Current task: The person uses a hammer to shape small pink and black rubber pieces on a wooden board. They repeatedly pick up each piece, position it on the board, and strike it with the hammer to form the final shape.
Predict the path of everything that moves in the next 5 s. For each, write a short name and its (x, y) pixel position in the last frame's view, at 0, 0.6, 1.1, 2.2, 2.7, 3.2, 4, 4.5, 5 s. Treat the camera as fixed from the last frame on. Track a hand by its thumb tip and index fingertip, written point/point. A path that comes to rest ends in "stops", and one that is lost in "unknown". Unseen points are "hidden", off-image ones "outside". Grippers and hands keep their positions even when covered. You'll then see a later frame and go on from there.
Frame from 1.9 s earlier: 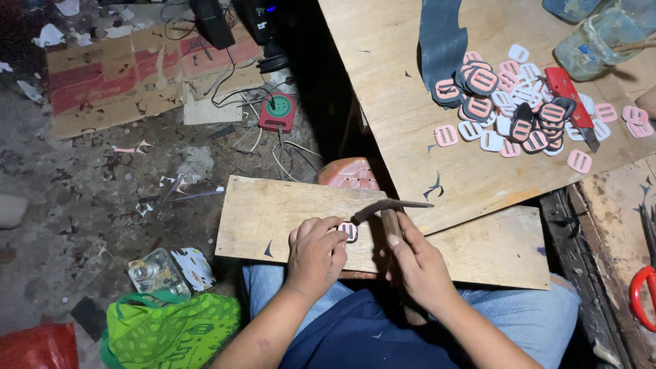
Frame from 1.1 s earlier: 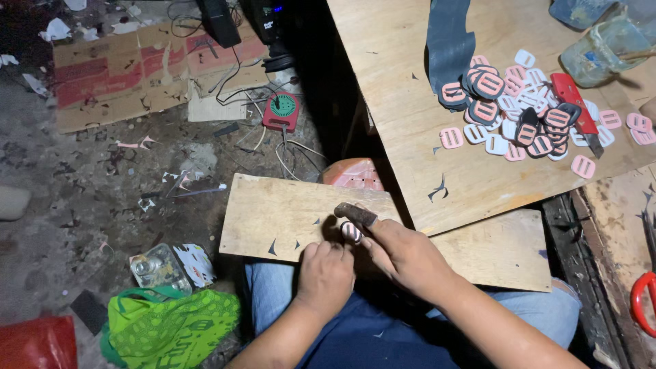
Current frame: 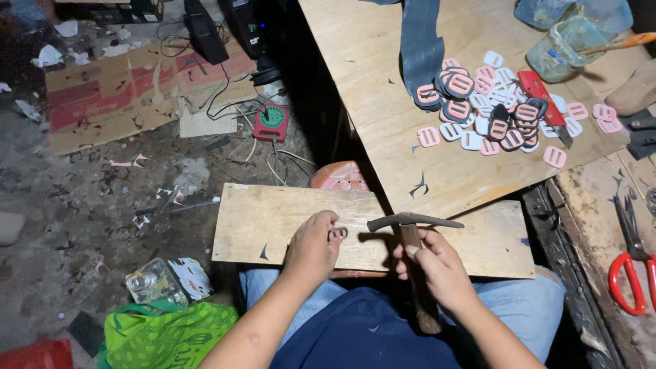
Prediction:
hammer with wooden handle: (413, 251) (447, 273) (456, 272) (476, 271) (452, 259) (396, 255) (379, 250) (417, 258) (433, 260)
pink and black buckle piece: (337, 235) (375, 242) (378, 244) (394, 246) (360, 223) (346, 236) (340, 239) (350, 240) (357, 240)
left hand: (342, 240)/(339, 225) (383, 241)/(386, 240) (388, 246)/(391, 245) (397, 245)/(395, 229) (364, 232)/(364, 220) (348, 253)/(346, 245) (347, 253)/(342, 244) (365, 268)/(353, 238) (358, 245)/(358, 234)
right hand: (414, 248)/(405, 238) (449, 247)/(430, 246) (448, 268)/(437, 266) (481, 261)/(461, 249) (438, 252)/(431, 249) (385, 247)/(383, 239) (364, 243)/(360, 226) (407, 252)/(401, 252) (434, 247)/(422, 243)

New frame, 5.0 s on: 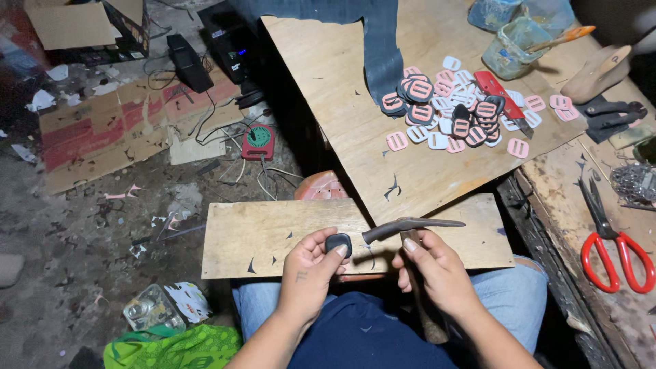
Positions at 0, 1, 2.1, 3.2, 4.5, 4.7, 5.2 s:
hammer with wooden handle: (415, 258) (441, 258) (466, 266) (450, 264) (450, 264) (450, 264) (455, 267)
pink and black buckle piece: (338, 245) (357, 245) (359, 236) (472, 130) stops
pink and black buckle piece: hidden hidden hidden (490, 108) (347, 247) (321, 217) (299, 211)
left hand: (339, 250)/(339, 240) (360, 245)/(360, 232) (348, 235)/(350, 232) (344, 222)/(339, 217) (344, 254)/(335, 226) (318, 221)/(315, 203) (301, 216)/(298, 203)
right hand: (413, 245)/(403, 243) (441, 246)/(426, 250) (438, 260)/(446, 238) (466, 111)/(483, 101) (350, 259)/(355, 249) (368, 259)/(373, 238) (465, 297)/(468, 259)

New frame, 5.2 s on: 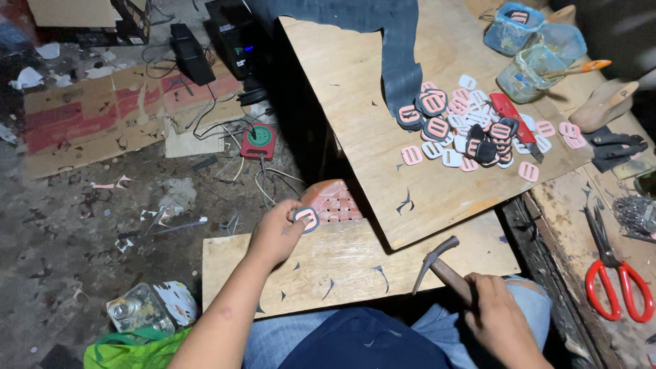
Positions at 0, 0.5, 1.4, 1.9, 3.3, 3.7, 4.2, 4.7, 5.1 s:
hammer with wooden handle: (459, 285) (450, 273) (342, 188) (348, 198) (344, 188) (341, 191) (348, 194) (391, 133) (364, 103)
pink and black buckle piece: (305, 218) (318, 234) (315, 236) (314, 238) (309, 235) (310, 236) (310, 234) (341, 162) (339, 158)
left hand: (307, 223)/(304, 210) (320, 230)/(319, 226) (315, 232)/(315, 224) (315, 233)/(311, 227) (309, 227)/(305, 224) (311, 230)/(304, 224) (309, 225)/(305, 221) (340, 158)/(337, 149) (339, 152)/(338, 146)
right hand: (466, 315)/(470, 277) (458, 300)/(475, 267) (329, 207)/(348, 197) (337, 222)/(353, 206) (332, 220)/(346, 196) (331, 227)/(342, 210) (338, 230)/(349, 207) (375, 164)/(391, 143) (356, 142)/(368, 120)

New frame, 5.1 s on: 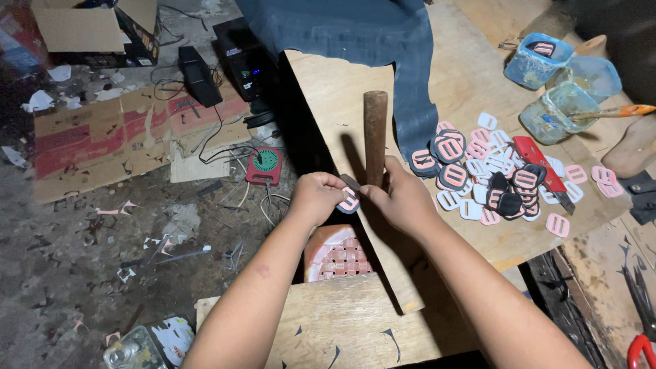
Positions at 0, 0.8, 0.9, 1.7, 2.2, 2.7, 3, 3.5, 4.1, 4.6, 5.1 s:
hammer with wooden handle: (375, 154) (370, 148) (370, 149) (362, 147) (361, 147) (364, 150) (358, 143) (353, 143) (358, 147) (360, 144) (360, 142)
pink and black buckle piece: (347, 200) (347, 194) (347, 194) (347, 192) (345, 190) (346, 190) (345, 189) stops
left hand: (347, 193)/(346, 187) (343, 187)/(341, 184) (343, 187)/(340, 184) (347, 184)/(342, 183) (346, 181)/(341, 180) (343, 180)/(339, 179) (343, 181)/(338, 178) (342, 183)/(338, 181) (340, 182)/(333, 179) (344, 178)/(341, 177) (345, 175)/(342, 173)
right hand: (366, 190)/(379, 165) (367, 185)/(374, 153) (366, 185)/(373, 153) (365, 182)/(370, 153) (364, 184)/(370, 158) (363, 186)/(368, 159) (362, 181)/(366, 155) (361, 180)/(362, 154) (369, 185)/(371, 159) stops

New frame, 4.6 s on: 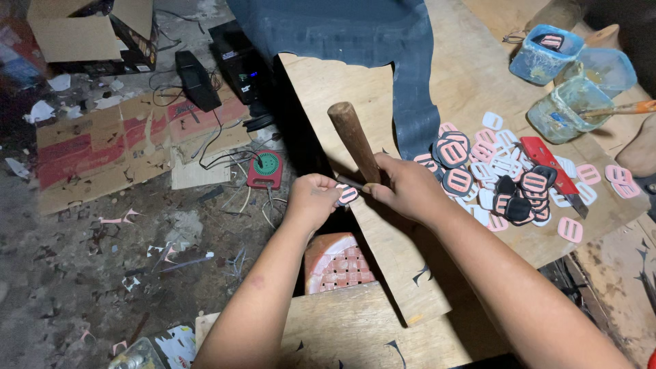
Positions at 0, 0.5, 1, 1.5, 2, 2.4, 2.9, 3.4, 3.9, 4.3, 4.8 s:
right hand: (367, 191)/(370, 168) (361, 187)/(366, 166) (359, 185)/(358, 160) (355, 182)/(359, 159) (363, 184)/(365, 164) (366, 186)/(368, 166) (367, 192)/(372, 174) (359, 184)/(366, 167) (357, 182)/(357, 161) (364, 187)/(367, 168) (372, 189)/(373, 169)

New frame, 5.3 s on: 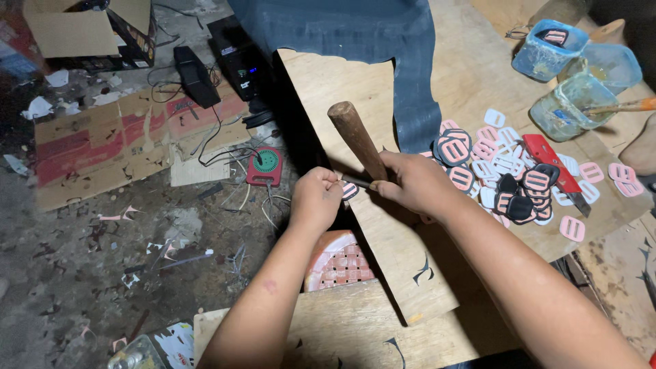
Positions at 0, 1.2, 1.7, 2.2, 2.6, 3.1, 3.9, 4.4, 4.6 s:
hammer with wooden handle: (362, 149) (396, 149) outside outside (430, 365) (390, 328) (391, 312) (379, 318) (384, 311)
pink and black buckle piece: (347, 190) (344, 192) (354, 327) (353, 297) (349, 298) (348, 305) stops
narrow plywood board: (366, 333) (366, 333) (366, 333) (371, 300) (368, 293) stops
left hand: (344, 179)/(338, 175) (345, 184)/(334, 178) (355, 338)/(348, 321) (353, 353)/(342, 288) (356, 338)/(349, 294) (351, 330)/(346, 310) (355, 319)/(350, 310) (356, 321)/(349, 315) (362, 319)/(354, 309)
right hand: (373, 188)/(372, 166) (376, 188)/(379, 169) outside/(421, 322) outside/(439, 345) outside/(417, 346) (384, 338)/(392, 299) (386, 330)/(392, 286) (378, 328)/(378, 289) (382, 327)/(384, 283)

